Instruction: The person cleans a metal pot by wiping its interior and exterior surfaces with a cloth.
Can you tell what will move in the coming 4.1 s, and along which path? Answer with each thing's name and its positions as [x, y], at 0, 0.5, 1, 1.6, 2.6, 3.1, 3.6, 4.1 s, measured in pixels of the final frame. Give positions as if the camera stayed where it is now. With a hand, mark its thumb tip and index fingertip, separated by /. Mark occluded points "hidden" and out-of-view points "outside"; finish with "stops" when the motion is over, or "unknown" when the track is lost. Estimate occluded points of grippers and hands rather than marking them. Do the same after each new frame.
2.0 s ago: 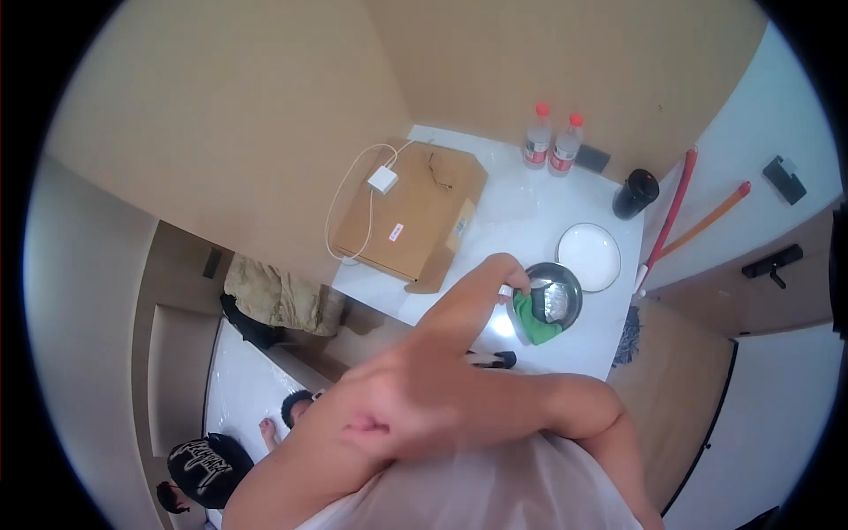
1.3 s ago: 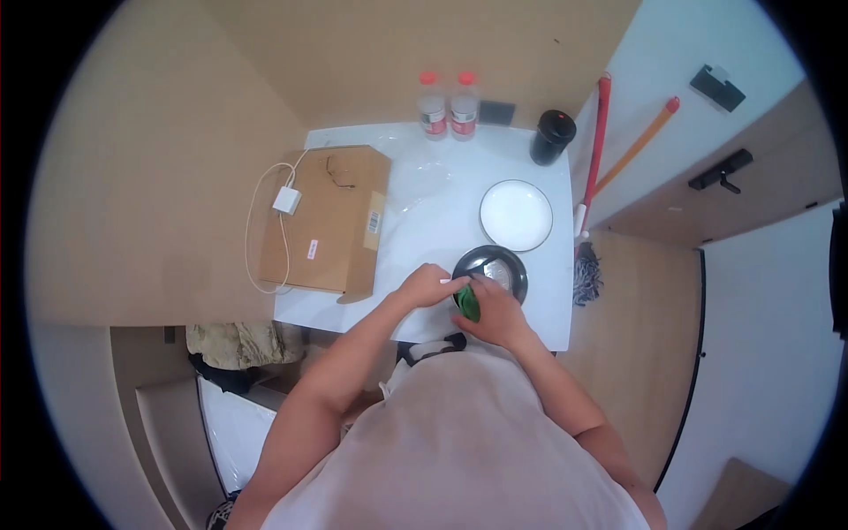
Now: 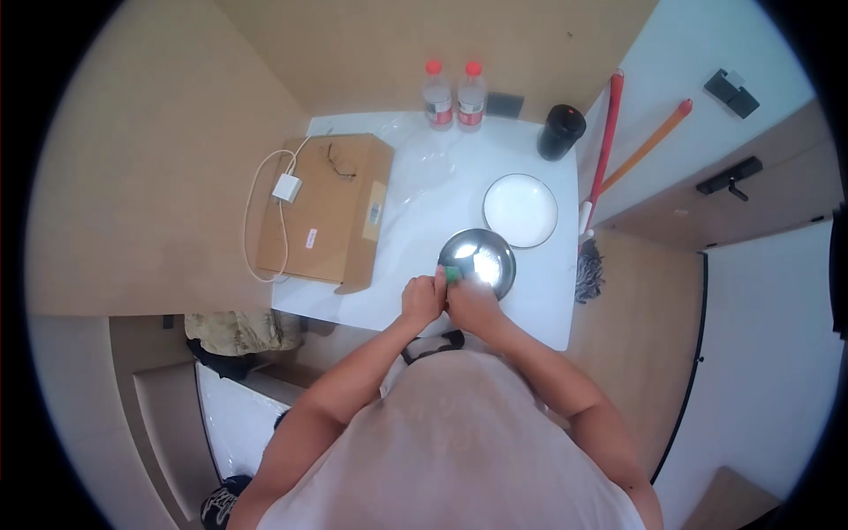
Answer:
green and gray cloth: [453, 276] [464, 270] [489, 296] [457, 286] [458, 301] [465, 297] [472, 300] [459, 294]
left hand: [443, 270]/[439, 293] [445, 277]/[436, 298] [443, 274]/[432, 293] [444, 271]/[436, 294] [445, 268]/[435, 292] [445, 269]/[434, 291] [453, 286]/[426, 274] [438, 276]/[434, 266]
right hand: [451, 306]/[455, 300] [453, 320]/[476, 268] [477, 340]/[498, 315] [437, 325]/[454, 304] [461, 310]/[468, 311] [458, 321]/[474, 311] [458, 311]/[479, 309] [453, 313]/[473, 306]

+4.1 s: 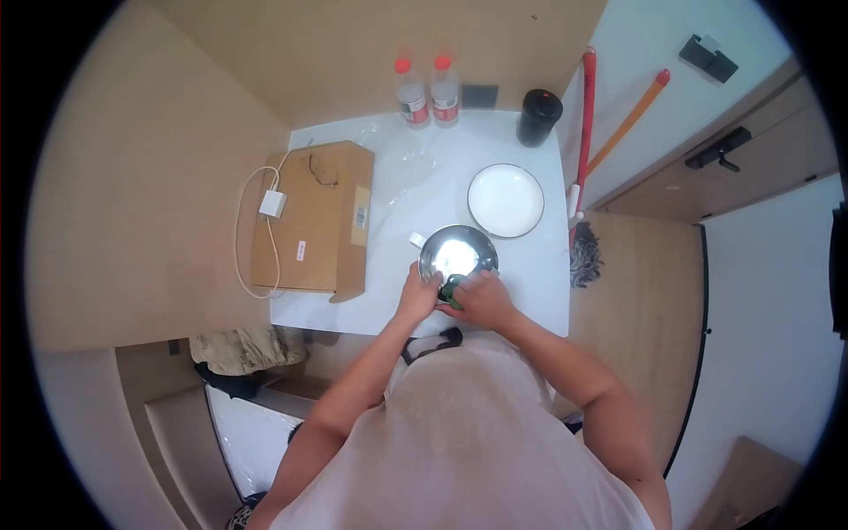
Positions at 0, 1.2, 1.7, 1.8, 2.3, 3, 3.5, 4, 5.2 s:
white metal pot with steel interior: [458, 261] [444, 258] [448, 252] [448, 254] [447, 258] [443, 259] [441, 256] [439, 261] [450, 257]
left hand: [429, 275]/[424, 265] [412, 257]/[408, 242] [418, 255]/[408, 232] [430, 269]/[415, 244] [418, 274]/[414, 247] [416, 258]/[418, 233] [411, 262]/[404, 245] [412, 255]/[396, 239] [422, 276]/[420, 294]
right hand: [446, 310]/[466, 301] [450, 307]/[461, 296] [450, 302]/[464, 288] [448, 299]/[460, 288] [440, 307]/[450, 298] [448, 296]/[468, 285] [439, 297]/[453, 293] [436, 314]/[450, 299] [474, 300]/[474, 300]

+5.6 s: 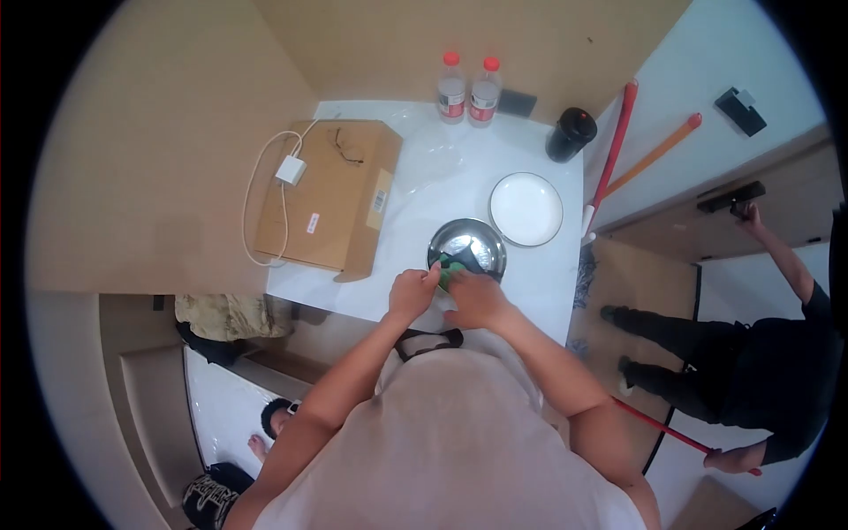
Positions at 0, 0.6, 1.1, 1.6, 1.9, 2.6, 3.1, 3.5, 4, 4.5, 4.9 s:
white metal pot with steel interior: [466, 254] [471, 257] [471, 255] [474, 256] [473, 257] [457, 254] [451, 260] [443, 254] [459, 262] [458, 265] [465, 266]
green and gray cloth: [452, 273] [457, 273] [463, 273] [468, 264] [466, 278] [462, 268] [465, 264] [473, 270] [471, 283] [477, 281] [504, 231]
left hand: [438, 265]/[428, 287] [441, 265]/[430, 285] [440, 264]/[431, 288] [443, 266]/[434, 290] [440, 263]/[431, 287] [427, 267]/[430, 298] [427, 279]/[426, 305] [418, 290]/[421, 286] [431, 280]/[423, 299] [429, 281]/[421, 296] [431, 277]/[416, 300]
right hand: [452, 316]/[457, 291] [449, 330]/[460, 280] [443, 307]/[466, 276] [453, 294]/[479, 272] [434, 309]/[458, 287] [463, 295]/[461, 287] [467, 282]/[469, 274] [476, 282]/[492, 264] [486, 294]/[493, 281] [487, 311]/[479, 285] [517, 262]/[523, 238]

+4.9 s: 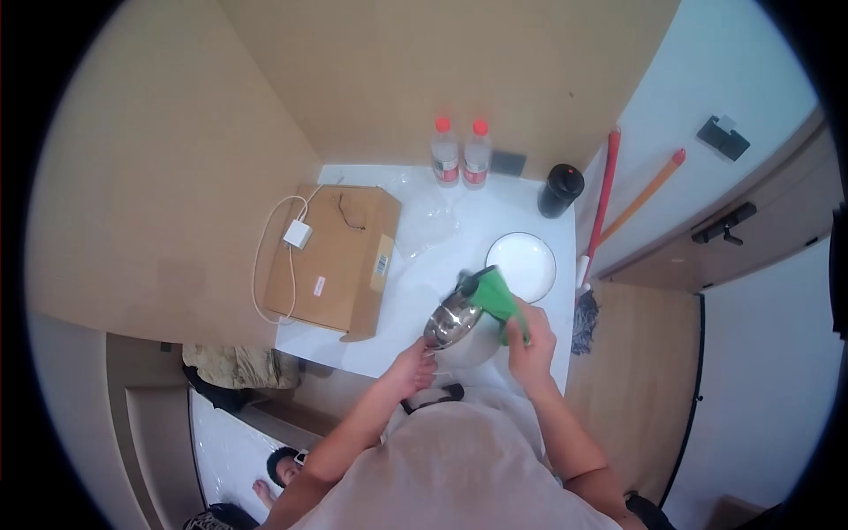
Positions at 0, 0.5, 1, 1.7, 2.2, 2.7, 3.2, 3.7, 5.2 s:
white metal pot with steel interior: [462, 327] [465, 336] [456, 333] [461, 322] [444, 310] [459, 314] [480, 323] [472, 316] [488, 305]
green and gray cloth: [494, 297] [474, 318] [450, 314] [457, 298] [449, 291] [456, 279] [457, 281] [491, 264] hidden
left hand: [431, 338]/[417, 360] [440, 347]/[422, 368] [428, 341]/[415, 366] [434, 335]/[419, 359] [424, 316]/[414, 347] [436, 322]/[421, 350] [438, 335]/[413, 360] [439, 331]/[424, 356] [465, 342]/[467, 352]
right hand: [507, 324]/[512, 302] [485, 336]/[482, 313] [465, 349]/[448, 326] [475, 326]/[461, 305] [464, 301]/[445, 284] [479, 306]/[463, 282] [493, 284]/[471, 281] [514, 280]/[496, 262] [521, 306]/[504, 291]

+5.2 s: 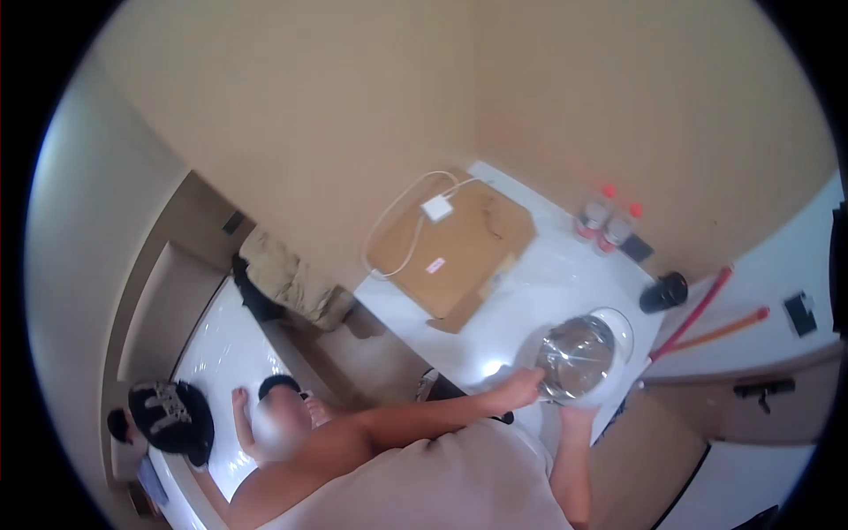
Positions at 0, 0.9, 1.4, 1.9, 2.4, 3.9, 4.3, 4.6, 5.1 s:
white metal pot with steel interior: [578, 360] [567, 349] [571, 365] [570, 356] [556, 368] [545, 376] stops
green and gray cloth: hidden [570, 397] [566, 402] [563, 406] [559, 411] [553, 395] [542, 389] [547, 369] [535, 390]
left hand: [546, 381]/[539, 391] [533, 383]/[527, 382] [530, 389]/[527, 388] [534, 383]/[528, 381] [519, 384]/[511, 387] [519, 371]/[500, 382] [518, 372]/[499, 382] [519, 376]/[499, 384] [523, 369]/[502, 383]
right hand: [601, 375]/[593, 355] [604, 366]/[584, 348] [603, 375]/[592, 356] [592, 383]/[580, 367] [587, 379]/[573, 366] [516, 403]/[544, 389] [509, 403]/[529, 385] [520, 383]/[551, 367] [518, 406]/[541, 387]

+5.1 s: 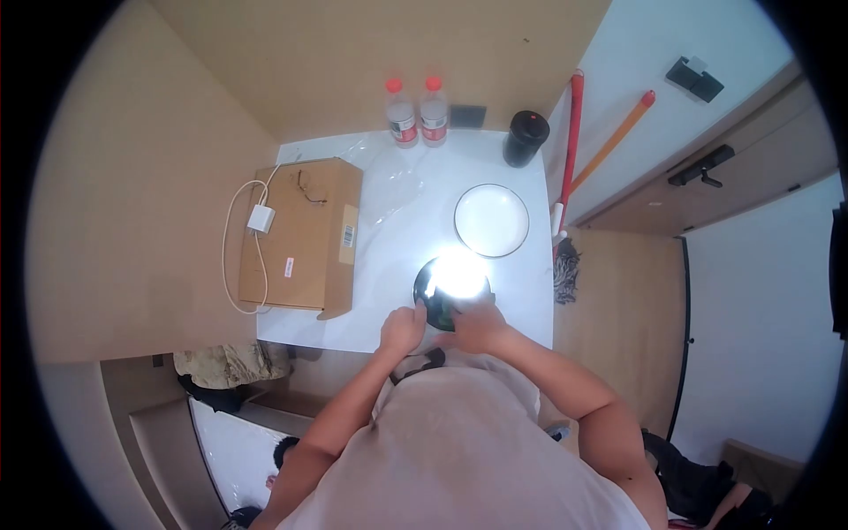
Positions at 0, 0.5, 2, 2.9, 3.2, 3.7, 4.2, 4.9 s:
white metal pot with steel interior: [452, 293] [452, 290] [431, 294] [440, 296] [456, 310] [467, 310] [446, 268] [426, 283]
green and gray cloth: [445, 314] [436, 303] [439, 284] [462, 296] [477, 275] [461, 257] [505, 258] [425, 273]
left hand: [421, 302]/[415, 325] [424, 301]/[417, 326] [412, 309]/[403, 335] [423, 316]/[406, 339] [421, 327]/[398, 349] [427, 321]/[412, 349] [421, 303]/[408, 331] [405, 302]/[396, 335]
right hand: [437, 341]/[451, 306] [440, 343]/[438, 311] [444, 306]/[441, 277] [468, 279]/[459, 262] [480, 257]/[458, 251] [464, 287]/[441, 271] [493, 256]/[483, 230] [433, 294]/[431, 252]

